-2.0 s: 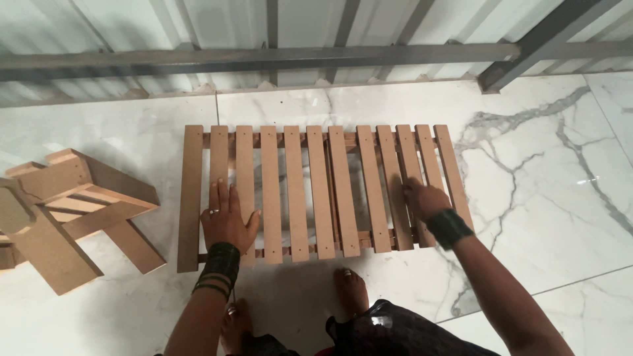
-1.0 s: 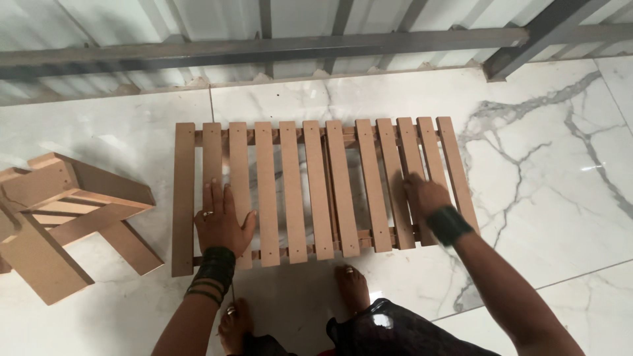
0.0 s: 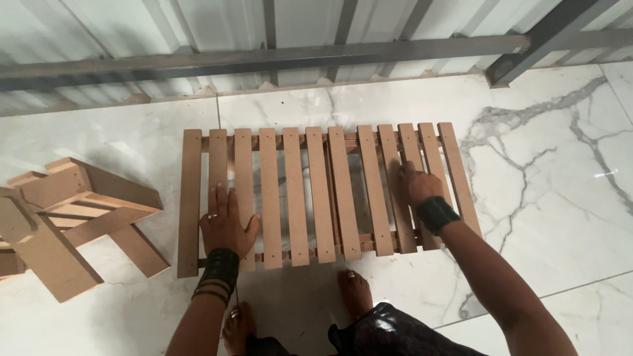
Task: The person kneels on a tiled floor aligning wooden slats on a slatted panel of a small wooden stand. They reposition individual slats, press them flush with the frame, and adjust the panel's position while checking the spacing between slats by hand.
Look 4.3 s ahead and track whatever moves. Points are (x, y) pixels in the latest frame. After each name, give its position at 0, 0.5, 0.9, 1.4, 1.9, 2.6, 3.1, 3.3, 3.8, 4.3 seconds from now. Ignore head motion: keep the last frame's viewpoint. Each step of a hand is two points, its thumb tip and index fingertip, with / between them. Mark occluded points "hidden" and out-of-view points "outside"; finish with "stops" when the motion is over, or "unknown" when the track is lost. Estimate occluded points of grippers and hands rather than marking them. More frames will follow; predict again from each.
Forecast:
small dark sandpaper piece: (404, 171) (416, 210) (404, 212) (398, 220) (386, 183) (385, 162) (395, 211) (391, 201) (383, 164) (414, 186)
right hand: (401, 171)/(407, 164) (425, 211)/(427, 205) (405, 216)/(416, 205) (403, 223)/(410, 209) (389, 179)/(394, 172) (383, 158)/(390, 147) (397, 207)/(403, 193) (393, 195)/(398, 183) (389, 155)/(395, 143) (419, 184)/(430, 169)

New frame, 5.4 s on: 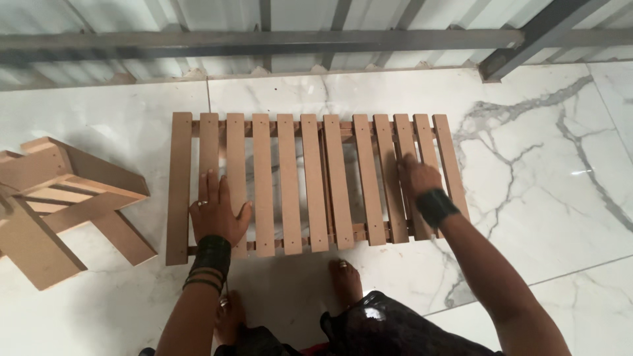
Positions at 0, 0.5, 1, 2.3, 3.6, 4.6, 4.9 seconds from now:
small dark sandpaper piece: (402, 166) (406, 203) (396, 152) (420, 139) (427, 191) (422, 168) (417, 137)
right hand: (399, 162)/(406, 163) (403, 201)/(409, 194) (394, 154)/(401, 151) (422, 144)/(430, 137) (427, 197)/(433, 198) (422, 172)/(431, 171) (414, 137)/(422, 137)

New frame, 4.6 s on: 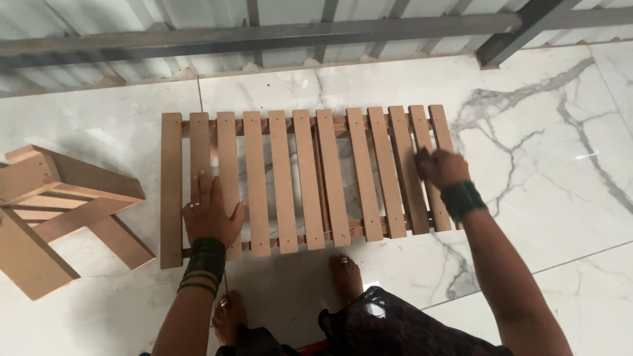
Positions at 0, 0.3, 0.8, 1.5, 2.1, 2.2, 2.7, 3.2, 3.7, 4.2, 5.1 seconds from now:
small dark sandpaper piece: (421, 158) (414, 127) (428, 190) (415, 123) (415, 134) (415, 145) (420, 154) (424, 171) (420, 152) (426, 169) (423, 155)
right hand: (421, 162)/(430, 161) (411, 128)/(420, 127) (432, 194)/(438, 190) (416, 125)/(420, 119) (414, 134)/(415, 132) (414, 144)/(418, 143) (421, 151)/(428, 152) (424, 170)/(429, 169) (420, 147)/(426, 149) (427, 169)/(431, 168) (420, 152)/(426, 153)

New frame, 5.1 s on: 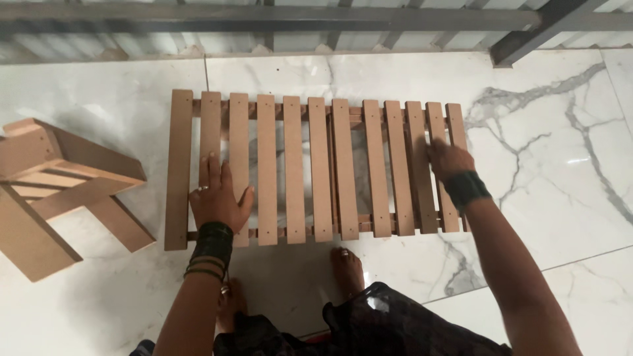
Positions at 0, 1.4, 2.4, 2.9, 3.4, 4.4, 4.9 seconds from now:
wooden stand with wide slatted top: (320, 168) (320, 168) (320, 168) (295, 173) stops
small dark sandpaper piece: (430, 150) (430, 163) (431, 189) (404, 181) (416, 120) (411, 114) (429, 183)
left hand: (248, 189)/(222, 164) (245, 186)/(219, 162) (245, 188)/(220, 163) (209, 200)/(181, 175) (201, 201)/(172, 176) (208, 201)/(178, 177) (213, 200)/(184, 177)
right hand: (428, 148)/(434, 149) (429, 158)/(432, 160) (435, 190)/(437, 183) (405, 181)/(407, 175) (416, 120)/(424, 124) (414, 107)/(420, 112) (433, 181)/(440, 179)

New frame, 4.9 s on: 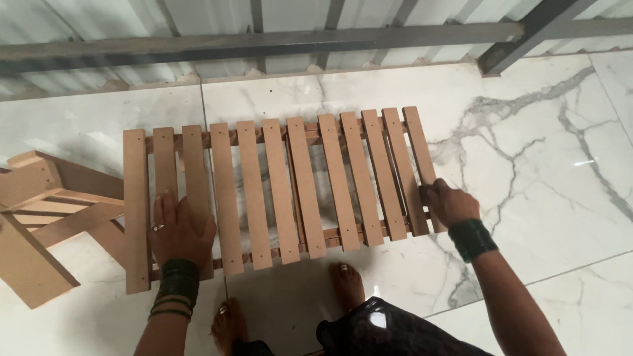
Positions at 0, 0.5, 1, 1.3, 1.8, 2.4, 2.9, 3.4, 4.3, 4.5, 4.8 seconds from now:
small dark sandpaper piece: (425, 194) (404, 129) (424, 193) (405, 129) (423, 197) (406, 131) (423, 198) (405, 134) (407, 131) (403, 131) (421, 203)
right hand: (429, 192)/(436, 189) (402, 123)/(408, 125) (426, 191)/(432, 190) (407, 125)/(412, 128) (429, 197)/(434, 197) (403, 127)/(408, 129) (427, 200)/(434, 201) (405, 132)/(410, 133) (405, 130)/(411, 134) (401, 130)/(408, 127) (422, 204)/(425, 198)

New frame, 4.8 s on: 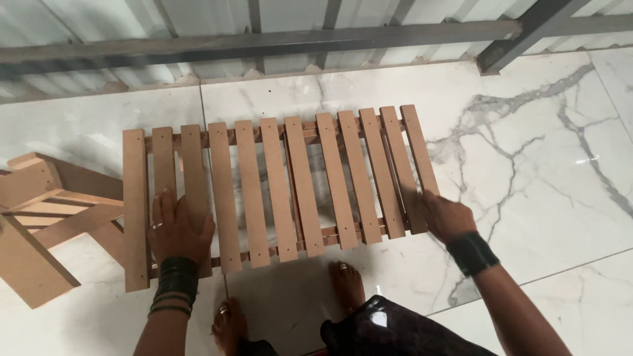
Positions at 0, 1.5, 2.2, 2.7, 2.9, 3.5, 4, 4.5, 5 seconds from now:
wooden stand with wide slatted top: (286, 188) (286, 188) (286, 188) (292, 186) (310, 182) (316, 179) stops
small dark sandpaper piece: (420, 202) (325, 178) (327, 210) (333, 206) (351, 204) (337, 212) (338, 204) (326, 169) (320, 124)
left hand: (209, 219)/(180, 198) (216, 215)/(188, 196) (215, 215)/(186, 195) (219, 212)/(191, 192) (242, 210)/(213, 190) (246, 208)/(219, 191) stops
right hand: (422, 203)/(425, 197) (324, 171)/(329, 170) (326, 209)/(328, 204) (331, 205)/(337, 196) (350, 197)/(355, 188) (339, 204)/(343, 189) (335, 196)/(336, 192) (318, 157)/(323, 155) (318, 122)/(329, 114)

